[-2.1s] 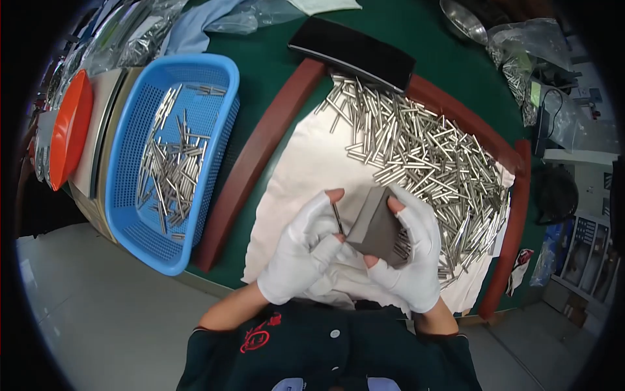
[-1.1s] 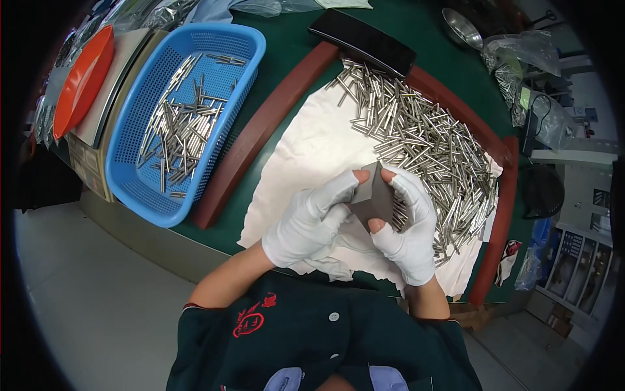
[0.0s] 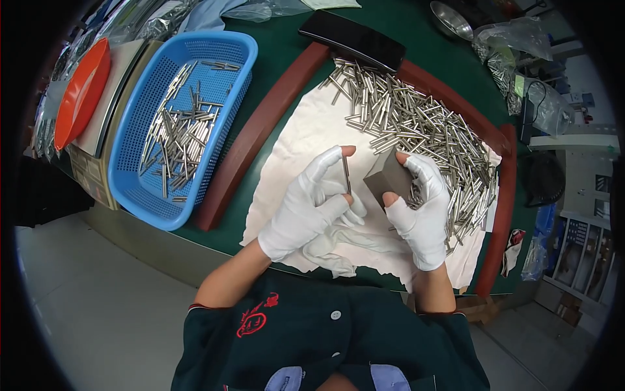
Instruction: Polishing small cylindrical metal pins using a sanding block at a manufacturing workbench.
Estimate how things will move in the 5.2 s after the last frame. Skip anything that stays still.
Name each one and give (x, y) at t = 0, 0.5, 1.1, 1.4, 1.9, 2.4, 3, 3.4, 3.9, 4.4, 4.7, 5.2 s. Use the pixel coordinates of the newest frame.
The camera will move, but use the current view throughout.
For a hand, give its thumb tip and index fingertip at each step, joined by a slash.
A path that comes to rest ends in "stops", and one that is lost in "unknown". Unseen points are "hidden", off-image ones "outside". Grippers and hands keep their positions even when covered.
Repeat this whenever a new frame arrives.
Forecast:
gray sanding block: (389, 179) (372, 191) (379, 187) (392, 181) (381, 182) (375, 190) (382, 183) (379, 187) (370, 191) (370, 191) (387, 181) (373, 189)
small metal pin: (347, 175) (353, 181) (354, 188) (347, 181) (348, 177) (353, 182) (352, 186) (349, 180) stops
left hand: (344, 204)/(349, 154) (339, 207)/(357, 162) (339, 208)/(358, 165) (343, 208)/(352, 160) (345, 204)/(347, 156) (345, 210)/(353, 160) (346, 211)/(350, 160) (346, 206)/(348, 158) (341, 204)/(346, 155) (342, 207)/(349, 159) (344, 206)/(349, 156) (341, 209)/(351, 162)
right hand: (379, 199)/(396, 160) (367, 213)/(379, 169) (369, 213)/(383, 171) (383, 199)/(399, 166) (373, 200)/(389, 166) (368, 210)/(381, 171) (373, 202)/(388, 171) (369, 203)/(385, 171) (360, 210)/(381, 171) (362, 214)/(382, 172) (378, 200)/(398, 165) (365, 210)/(383, 171)

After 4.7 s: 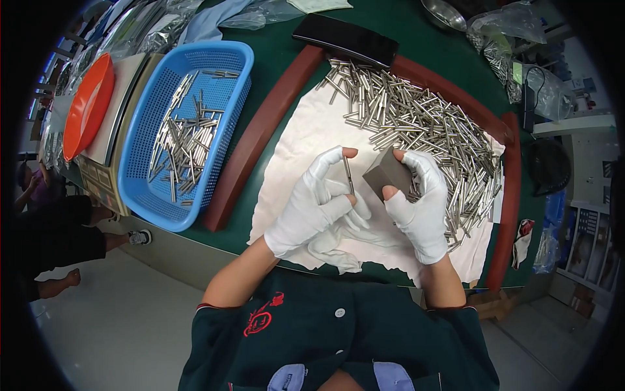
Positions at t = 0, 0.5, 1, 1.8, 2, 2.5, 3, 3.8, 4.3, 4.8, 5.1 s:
gray sanding block: (388, 175) (374, 183) (381, 180) (400, 168) (394, 166) (376, 187) (365, 197) (365, 203) (376, 192) (377, 190) (378, 186)
small metal pin: (349, 176) (351, 176) (354, 184) (351, 177) (355, 170) (356, 177) (343, 174) (323, 164) (321, 167) (308, 163) (319, 160)
left hand: (346, 202)/(348, 153) (344, 205)/(352, 158) (345, 203)/(357, 161) (341, 202)/(350, 159) (336, 191)/(347, 167) (334, 170)/(339, 167) (332, 168)/(334, 160) (302, 156)/(305, 154) (300, 152)/(307, 152) (298, 154)/(305, 144) (329, 178)/(318, 142)
right hand: (380, 193)/(398, 158) (367, 204)/(382, 165) (373, 201)/(387, 166) (392, 187)/(405, 152) (385, 186)/(404, 145) (369, 213)/(370, 171) (356, 221)/(355, 181) (367, 233)/(359, 185) (375, 222)/(375, 172) (375, 218)/(377, 169) (376, 216)/(379, 167)

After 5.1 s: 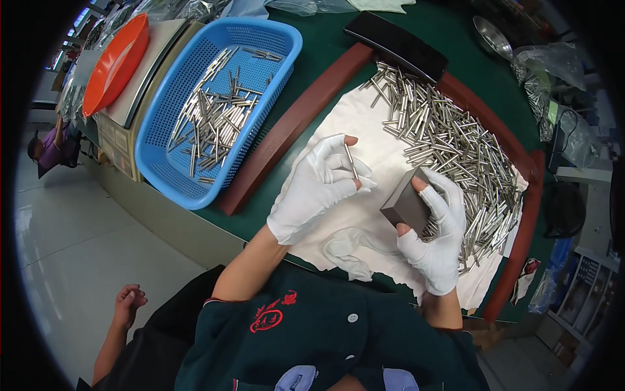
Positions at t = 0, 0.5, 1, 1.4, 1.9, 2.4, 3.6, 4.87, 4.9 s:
small metal pin: (352, 162) (377, 180) (383, 181) hidden hidden hidden (388, 191) hidden hidden
left hand: (359, 183)/(353, 143) (367, 201)/(380, 157) (365, 201)/(388, 164) (368, 203)/(393, 167) (369, 207)/(387, 165) (367, 207)/(388, 173) (370, 209)/(396, 171) (374, 205)/(395, 163) (373, 205)/(396, 165)
right hand: (398, 230)/(412, 183) (391, 224)/(409, 178) (385, 228)/(408, 178) (385, 222)/(425, 169) (385, 222)/(423, 171) (386, 222)/(425, 171) (396, 220)/(427, 169) stops

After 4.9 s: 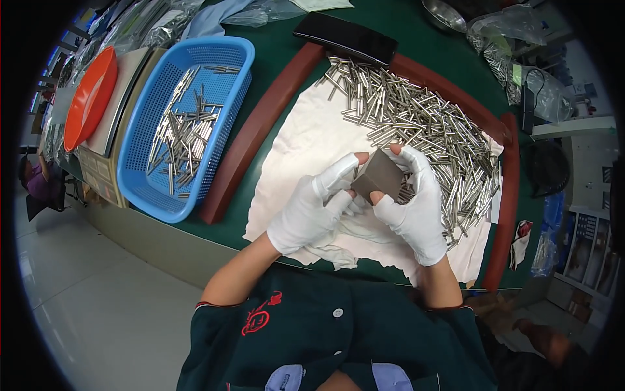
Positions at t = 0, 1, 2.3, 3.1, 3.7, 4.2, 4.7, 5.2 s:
gray sanding block: (378, 176) (393, 172) (382, 175) (384, 174) (374, 180) (403, 153) (398, 140) (398, 140)
small metal pin: hidden (350, 172) (351, 173) (348, 175) (351, 171) (337, 163) (327, 152) (315, 141)
left hand: (344, 192)/(359, 149) (346, 198)/(355, 150) (346, 198)/(349, 151) (348, 203)/(350, 152) (341, 196)/(347, 149) (338, 192)/(338, 136) (330, 178)/(323, 126) (319, 169)/(307, 118)
right hand: (370, 198)/(390, 151) (380, 189)/(407, 148) (376, 193)/(394, 150) (379, 190)/(401, 148) (368, 199)/(392, 153) (392, 172)/(423, 128) (343, 244)/(351, 193) (371, 205)/(390, 165)

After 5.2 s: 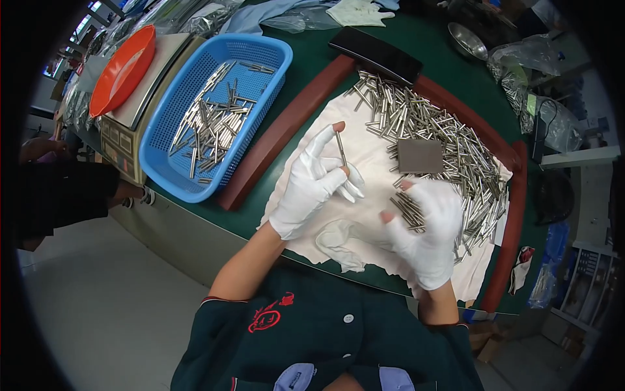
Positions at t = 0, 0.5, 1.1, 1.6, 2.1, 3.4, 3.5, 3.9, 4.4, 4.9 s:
small metal pin: (342, 150) (356, 153) hidden hidden hidden hidden hidden hidden hidden (422, 249)
crumpled white wiping rag: (346, 243) (352, 245) (410, 249) (418, 227) hidden hidden hidden hidden (424, 225) (433, 239)
left hand: (342, 176)/(336, 128) (349, 183)/(358, 135) (401, 218)/(426, 184) (412, 223)/(439, 190) (427, 199)/(444, 166) (425, 199)/(435, 150) (418, 208)/(429, 155) (421, 222)/(440, 181) (405, 233)/(438, 198) (407, 279)/(447, 232)
right hand: (386, 215)/(408, 179) (375, 231)/(369, 222) (417, 198)/(412, 194) (423, 195)/(432, 182) (438, 185)/(446, 170) (374, 153)/(381, 140) (371, 149)/(376, 137) (375, 157)/(378, 150) (398, 183)/(400, 177) (413, 202)/(413, 195)

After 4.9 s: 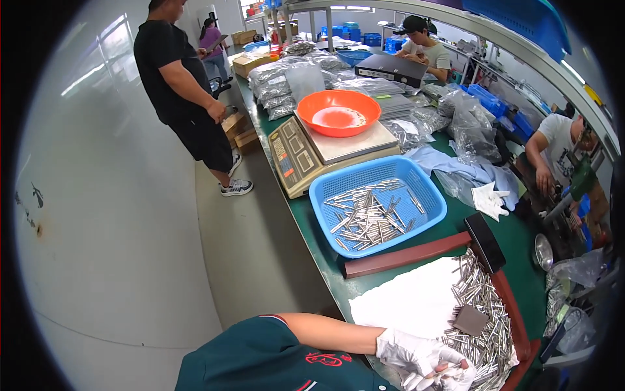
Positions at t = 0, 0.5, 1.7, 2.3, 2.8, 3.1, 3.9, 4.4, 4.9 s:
gray sanding block: (471, 320) (471, 320) (471, 320) (471, 320) (468, 322) (467, 320) (481, 330) (471, 333) (474, 330)
crumpled white wiping rag: (444, 376) (445, 377) (435, 356) (408, 356) (414, 359) stops
small metal pin: hidden hidden hidden hidden hidden hidden (450, 298) (447, 314) (451, 312)
left hand: (426, 381)/(463, 368) (431, 376)/(463, 365) (349, 220)/(363, 195) (438, 282)/(448, 268) (449, 297)/(450, 290) (450, 297)/(448, 290) (439, 295)/(441, 290) (441, 300)/(443, 301) (445, 299)/(446, 301)
right hand: (448, 345)/(449, 342) (439, 365)/(441, 362) (429, 351)/(431, 347) (410, 362)/(425, 348) (450, 330)/(489, 320) (448, 327)/(487, 318) (460, 336)/(503, 329) (469, 343)/(478, 322) (485, 345)/(470, 324)

